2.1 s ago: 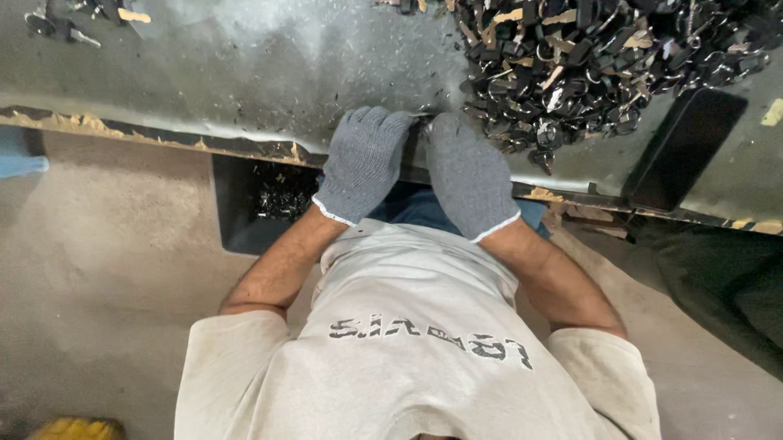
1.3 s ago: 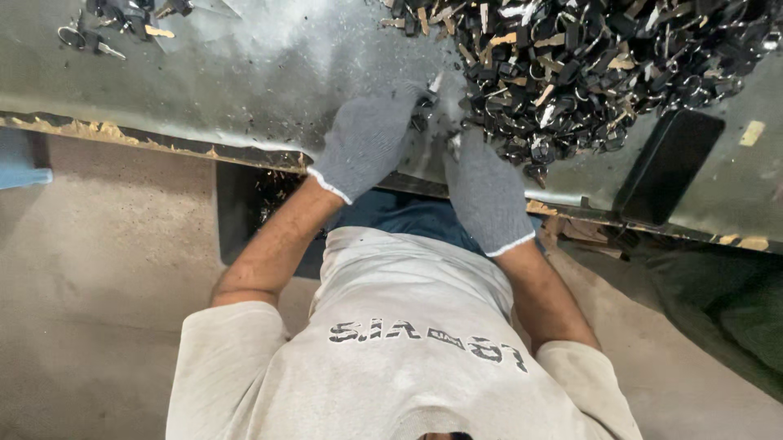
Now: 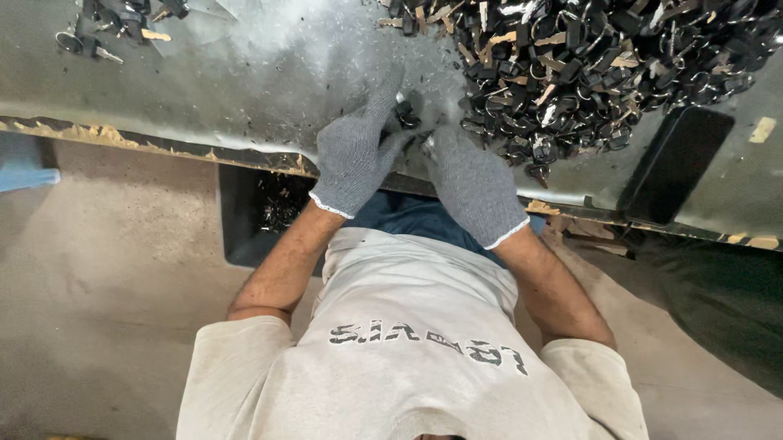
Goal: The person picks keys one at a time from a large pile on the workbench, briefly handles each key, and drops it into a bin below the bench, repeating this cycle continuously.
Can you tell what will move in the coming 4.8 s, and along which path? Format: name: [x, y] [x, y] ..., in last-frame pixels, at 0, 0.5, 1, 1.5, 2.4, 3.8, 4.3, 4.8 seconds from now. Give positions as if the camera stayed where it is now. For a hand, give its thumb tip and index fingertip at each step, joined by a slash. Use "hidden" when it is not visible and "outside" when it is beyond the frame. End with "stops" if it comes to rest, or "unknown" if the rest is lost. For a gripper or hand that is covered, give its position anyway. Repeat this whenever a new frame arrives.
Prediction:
small metal trimming blade: [427, 143] [428, 140] [429, 138] [429, 135] [429, 141] [401, 162] [420, 130] [437, 128]
black-headed keys on a ring: [406, 114] [419, 129] [422, 130] [415, 117] hidden hidden hidden hidden
black-headed keys on a ring: hidden hidden hidden hidden [394, 102] [415, 127] [413, 105] [420, 106]
left hand: [405, 137]/[395, 79] [400, 144]/[416, 116] [407, 144]/[398, 141] [393, 132]/[385, 127] [397, 129]/[399, 105] [406, 131]/[423, 99] [397, 133]/[401, 113] [398, 138]/[403, 116]
right hand: [423, 161]/[437, 138] [426, 148]/[439, 140] [427, 160]/[440, 141] [429, 157]/[442, 123] [427, 161]/[441, 136] [405, 175]/[420, 159] [415, 151]/[432, 109] [428, 140]/[442, 121]

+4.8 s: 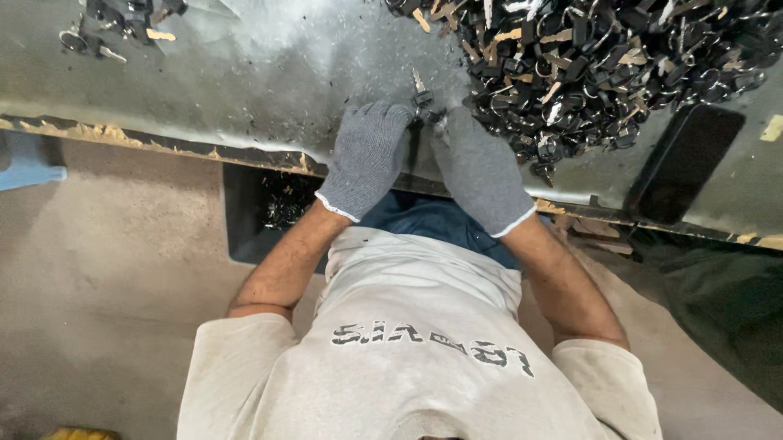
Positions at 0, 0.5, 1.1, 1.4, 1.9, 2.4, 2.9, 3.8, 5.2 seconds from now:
small metal trimming blade: [440, 126] [435, 134] [430, 142] [429, 141] [429, 138] [428, 135] [436, 161] hidden [437, 155]
black-headed keys on a ring: [423, 104] [428, 105] [433, 124] [425, 114] [431, 118] hidden hidden hidden hidden
black-headed keys on a ring: hidden hidden hidden hidden hidden hidden [412, 121] [430, 114] [436, 122]
left hand: [402, 136]/[407, 114] [402, 144]/[413, 115] [406, 139]/[400, 132] [399, 142]/[411, 111] [410, 143]/[420, 125] unknown
right hand: [431, 138]/[446, 118] [422, 147]/[440, 144] [429, 160]/[444, 143] [429, 158]/[438, 147] [439, 142]/[453, 125] [427, 154]/[443, 139] [432, 174]/[447, 154] [432, 142]/[441, 131] [437, 169]/[450, 140]

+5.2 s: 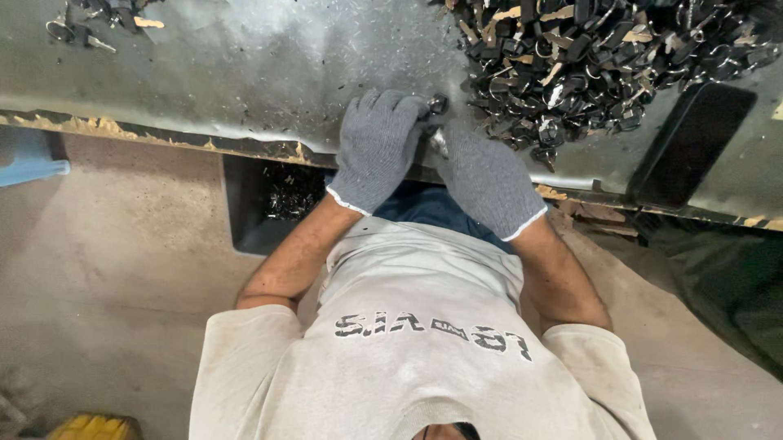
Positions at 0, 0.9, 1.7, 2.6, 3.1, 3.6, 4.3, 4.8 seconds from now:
small metal trimming blade: [437, 142] hidden hidden hidden [454, 127] [442, 129] [426, 131] [436, 127]
black-headed keys on a ring: [434, 108] [429, 100] [413, 100] [433, 112] [434, 99] [427, 112] [265, 44] [168, 15]
black-headed keys on a ring: hidden [399, 40] [399, 40] [399, 40] [399, 40] [399, 40] [399, 40] [396, 96]
left hand: [418, 127]/[420, 98] [408, 130]/[411, 116] [406, 127]/[408, 93] [407, 141]/[403, 130] [417, 125]/[393, 101] [412, 139]/[407, 135] [363, 66]/[353, 51] [400, 109]/[394, 69]
right hand: [437, 157]/[450, 126] [435, 136]/[446, 128] [438, 136]/[444, 117] [439, 145]/[448, 133] [441, 138]/[463, 112] [439, 137]/[448, 128] [425, 143]/[444, 113] [433, 139]/[450, 112]

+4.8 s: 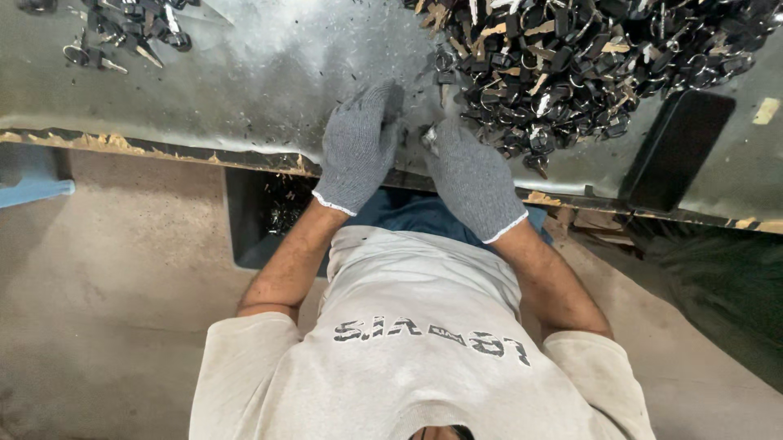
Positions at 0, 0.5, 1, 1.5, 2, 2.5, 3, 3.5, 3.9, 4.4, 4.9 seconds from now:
small metal trimming blade: [431, 138] [431, 146] [428, 142] hidden hidden hidden hidden [430, 120] [423, 131] [414, 144] [437, 139]
black-headed keys on a ring: [391, 110] [433, 91] [433, 111] [423, 112] [425, 111] [423, 116] [418, 106] [420, 106] [427, 117] [425, 114] [414, 124]
left hand: [396, 122]/[390, 85] [412, 87]/[426, 56] [417, 117]/[421, 90] [403, 132]/[407, 113] [405, 133]/[409, 113] [402, 139]/[406, 122] [399, 135]/[405, 108] [401, 141]/[403, 110] [400, 138]/[395, 122] [395, 149]/[408, 116] [405, 150]/[398, 115]
right hand: [428, 150]/[444, 124] [427, 159]/[444, 131] [428, 157]/[445, 136] [423, 140]/[437, 126] [434, 135]/[449, 114] [432, 140]/[444, 130] [429, 147]/[441, 135] [416, 143]/[432, 116] [433, 153]/[445, 144] [415, 159]/[427, 141] [424, 149]/[442, 118]

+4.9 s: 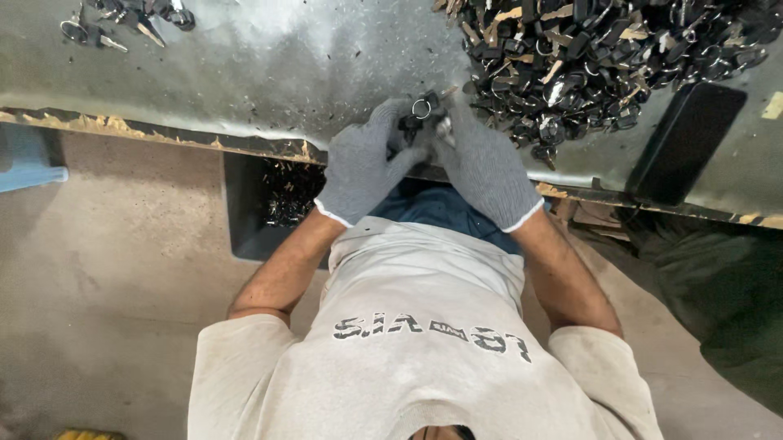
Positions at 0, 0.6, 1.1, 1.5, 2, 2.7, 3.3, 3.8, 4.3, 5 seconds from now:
small metal trimming blade: [444, 128] [450, 133] [425, 118] [422, 119] [423, 134] [428, 122] [416, 155] [438, 132] [441, 117] [446, 124]
black-headed keys on a ring: [421, 112] [425, 102] [422, 100] [427, 95] [424, 110] outside outside hidden hidden hidden
black-headed keys on a ring: hidden hidden hidden hidden hidden hidden [420, 123] [415, 97] [420, 97] [426, 105]
left hand: [411, 140]/[405, 103] [412, 126]/[406, 98] [404, 128]/[404, 106] [405, 131]/[410, 99] [410, 144]/[404, 136] [416, 14]/outside [418, 120]/[425, 96] [410, 124]/[400, 97] [406, 130]/[409, 114] [409, 128]/[410, 110]
right hand: [430, 139]/[450, 108] [440, 144]/[462, 128] [428, 139]/[443, 124] [421, 139]/[434, 114] [435, 144]/[446, 134] [432, 139]/[446, 124] [420, 174]/[432, 154] [431, 146]/[445, 131] [431, 136]/[444, 118] [428, 135]/[440, 117]

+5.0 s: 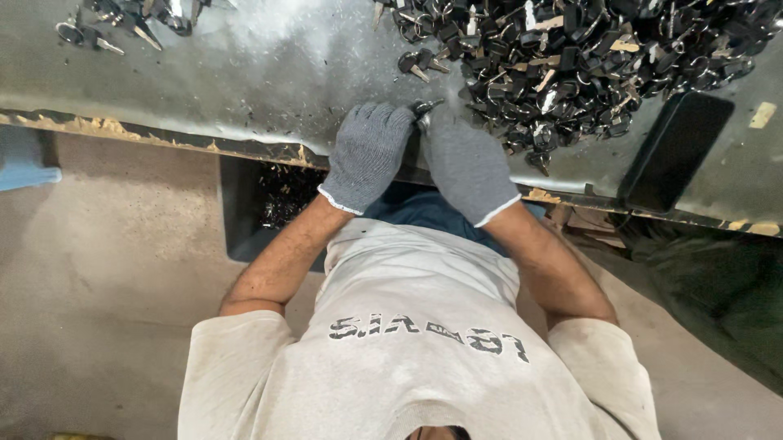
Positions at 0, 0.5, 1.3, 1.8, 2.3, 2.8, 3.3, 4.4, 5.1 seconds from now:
small metal trimming blade: [442, 129] [445, 134] [426, 138] hidden hidden hidden hidden hidden [445, 131]
black-headed keys on a ring: [422, 110] [402, 114] [419, 112] [419, 106] [421, 107] [412, 95] [418, 122] hidden hidden
black-headed keys on a ring: [416, 61] [416, 61] [416, 61] [416, 61] [416, 61] [416, 61] [416, 61] [406, 101] [418, 102]
left hand: [406, 133]/[407, 115] [411, 134]/[398, 116] [407, 129]/[396, 101] [400, 131]/[399, 114] [401, 132]/[402, 116] [396, 135]/[412, 103] [402, 140]/[396, 132] [403, 126]/[405, 112] [412, 120]/[400, 96]
right hand: [424, 139]/[436, 122] [435, 147]/[455, 101] [419, 151]/[436, 131] [418, 141]/[432, 127] [427, 131]/[443, 122] [420, 135]/[430, 116] [434, 153]/[441, 142] [429, 133]/[436, 110] [431, 141]/[451, 118]

